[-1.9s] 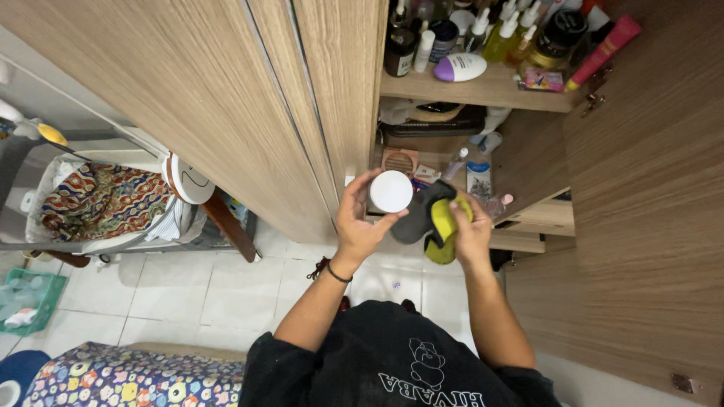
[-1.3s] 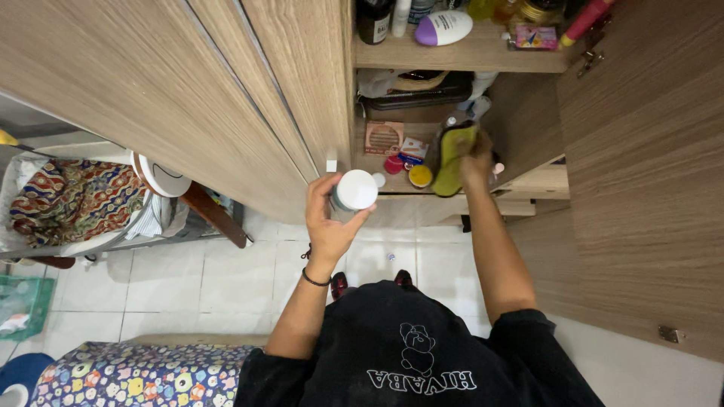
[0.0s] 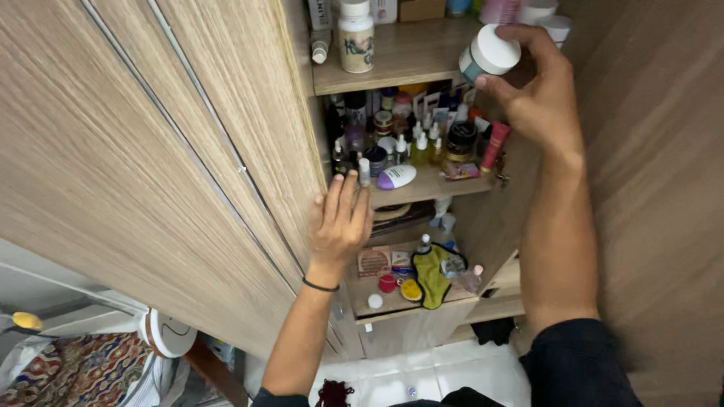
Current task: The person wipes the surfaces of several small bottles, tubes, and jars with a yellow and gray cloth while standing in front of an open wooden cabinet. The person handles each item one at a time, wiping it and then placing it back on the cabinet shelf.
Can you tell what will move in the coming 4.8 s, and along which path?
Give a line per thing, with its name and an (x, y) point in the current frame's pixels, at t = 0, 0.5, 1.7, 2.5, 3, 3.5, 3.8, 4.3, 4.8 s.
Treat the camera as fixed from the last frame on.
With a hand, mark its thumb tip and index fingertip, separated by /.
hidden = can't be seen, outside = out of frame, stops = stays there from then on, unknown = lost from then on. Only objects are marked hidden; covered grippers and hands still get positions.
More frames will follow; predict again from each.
blue jar with white lid: (489, 54) (457, 57) hidden (433, 31) hidden hidden hidden hidden hidden
yellow and gray cloth: (434, 272) (434, 272) (434, 272) (434, 272) (434, 272) (434, 272) (420, 263) (424, 270) (451, 288)
left hand: (367, 200)/(364, 180) (417, 130)/(408, 84) (407, 118)/(408, 79) (406, 111)/(409, 77) (407, 240)/(406, 219) (370, 337)/(370, 327) (362, 341)/(360, 331) (368, 347)/(364, 335) (386, 319)/(369, 294)

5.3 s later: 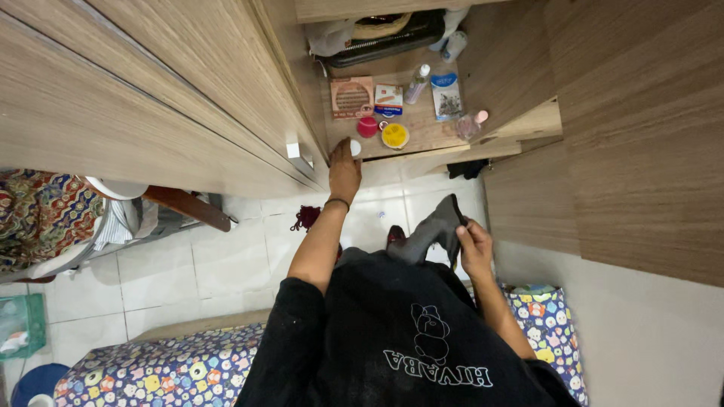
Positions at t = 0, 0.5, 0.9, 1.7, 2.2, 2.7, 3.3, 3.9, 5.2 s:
yellow and gray cloth: (433, 234) (422, 186) (374, 208) (307, 204) (305, 237) (295, 241) (318, 239) (319, 233) (325, 248)
small white jar: (354, 148) (369, 171) (365, 203) (339, 205) (343, 214) (357, 209) (347, 203) (341, 213) (357, 214)
left hand: (360, 160)/(349, 136) (366, 173)/(370, 158) (381, 218)/(372, 189) (365, 210)/(350, 186) (368, 220)/(363, 190) (372, 220)/(368, 190) (366, 217)/(353, 181) (357, 215)/(355, 193) (372, 231)/(363, 194)
right hand: (457, 226)/(454, 229) (445, 208)/(448, 204) (425, 219)/(423, 211) (381, 223)/(377, 199) (390, 217)/(391, 182) (394, 214)/(393, 191) (397, 182)/(392, 168) (385, 207)/(386, 175) (392, 209)/(388, 188)

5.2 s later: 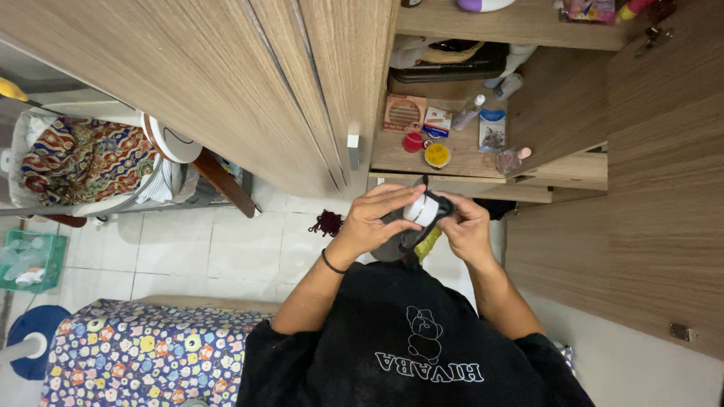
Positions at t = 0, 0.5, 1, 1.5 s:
yellow and gray cloth: (416, 230) (428, 217) (415, 190) (419, 220)
small white jar: (422, 209) (433, 213) (414, 198) (432, 196)
left hand: (417, 231)/(419, 194) (422, 223)/(426, 202) (419, 223)/(418, 186) (429, 221)/(422, 186)
right hand: (434, 216)/(434, 194) (433, 206)/(430, 197) (440, 209)/(433, 201) (441, 202)/(447, 187)

